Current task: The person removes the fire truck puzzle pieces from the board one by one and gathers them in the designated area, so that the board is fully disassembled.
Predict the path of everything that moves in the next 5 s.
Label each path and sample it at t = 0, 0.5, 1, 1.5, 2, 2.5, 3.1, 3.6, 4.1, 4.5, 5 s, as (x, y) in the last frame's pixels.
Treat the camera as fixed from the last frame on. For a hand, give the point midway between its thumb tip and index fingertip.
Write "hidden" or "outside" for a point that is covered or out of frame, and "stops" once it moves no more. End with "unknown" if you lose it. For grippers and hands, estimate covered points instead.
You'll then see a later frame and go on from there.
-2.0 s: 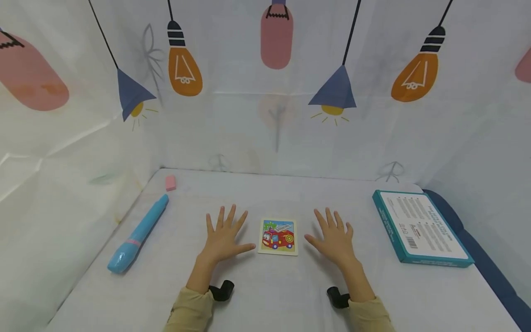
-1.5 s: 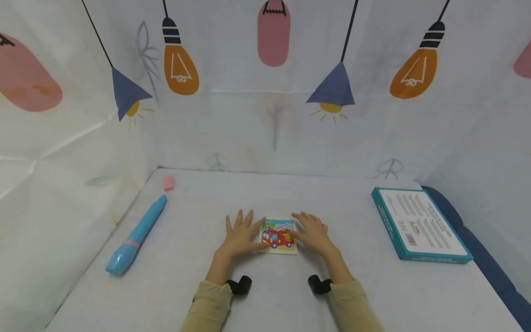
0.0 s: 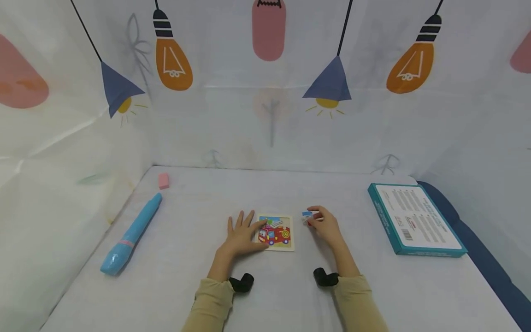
blue sky corner puzzle piece with ladder: (307, 216) (331, 217) (350, 219) (360, 223) stops
blue sky edge puzzle piece with green tab: (275, 222) (275, 222) (275, 222) (275, 222) (275, 222) (275, 222) (275, 222) (275, 222) (274, 220) (282, 216) (304, 212)
right hand: (310, 217) (338, 218) (359, 220) (368, 226) (368, 226) (340, 214) (307, 213) (282, 224) (278, 225) (287, 218) (311, 214)

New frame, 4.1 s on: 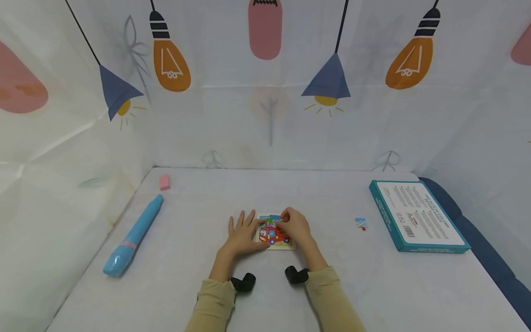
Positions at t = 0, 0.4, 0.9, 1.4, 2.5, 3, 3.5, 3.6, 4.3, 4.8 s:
blue sky edge puzzle piece with green tab: (275, 219) (283, 216) (305, 211) (326, 214) (347, 221) stops
right hand: (279, 224) (288, 217) (312, 213) (332, 216) (356, 224) (354, 219) (335, 213) (331, 212) (303, 212) (276, 221)

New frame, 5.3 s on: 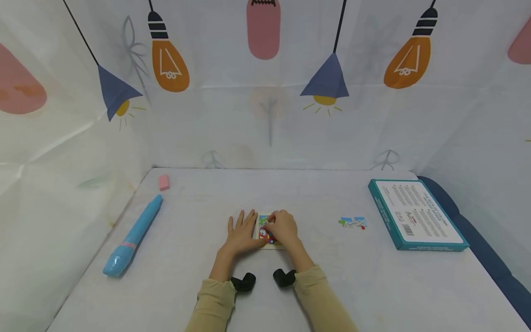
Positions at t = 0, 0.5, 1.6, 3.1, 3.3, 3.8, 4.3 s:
corner puzzle piece with green tree: (264, 220) (264, 217) (317, 215) (335, 220) stops
right hand: (267, 227) (267, 220) (321, 214) (341, 218) (335, 215) (318, 213) (303, 217)

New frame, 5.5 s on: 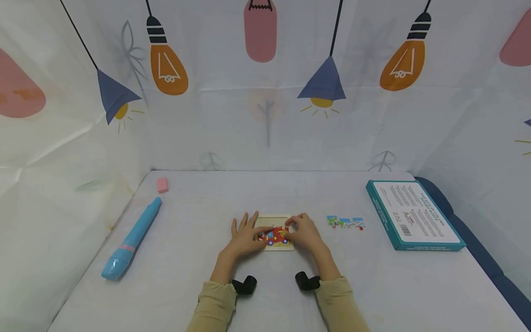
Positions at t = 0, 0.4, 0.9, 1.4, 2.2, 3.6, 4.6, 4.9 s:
red puzzle piece with yellow hose reel: (284, 232) (283, 231) (284, 229) (287, 224) (325, 222) (361, 232) stops
right hand: (286, 235) (286, 234) (284, 232) (289, 227) (330, 223) (370, 235) (310, 219) (289, 224)

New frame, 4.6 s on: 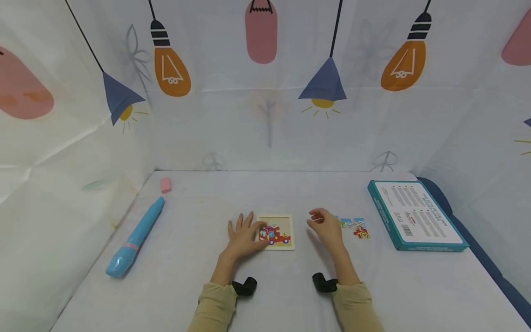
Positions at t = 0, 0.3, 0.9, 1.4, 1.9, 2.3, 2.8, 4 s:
red puzzle piece with blue truck window: (274, 232) (274, 232) (272, 232) (272, 230) (289, 223) (311, 225) (340, 232) (343, 234)
right hand: (311, 219) (290, 224) (273, 232) (274, 230) (290, 221) (314, 223) (346, 232) (345, 228)

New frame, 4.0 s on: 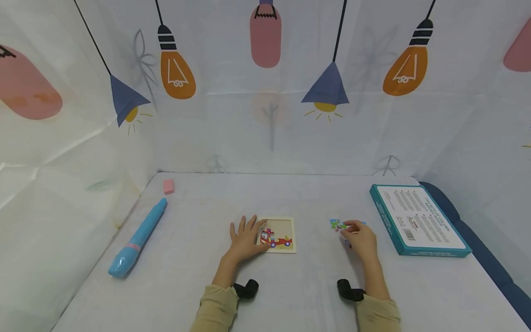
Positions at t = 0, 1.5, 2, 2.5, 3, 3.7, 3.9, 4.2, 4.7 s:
puzzle piece with fire truck eyes: (265, 235) (266, 234) (268, 229) (289, 222) (316, 227) (334, 235) stops
right hand: (347, 232) (268, 237) (270, 232) (293, 224) (321, 228) (341, 238) (340, 238) (329, 231) (303, 234)

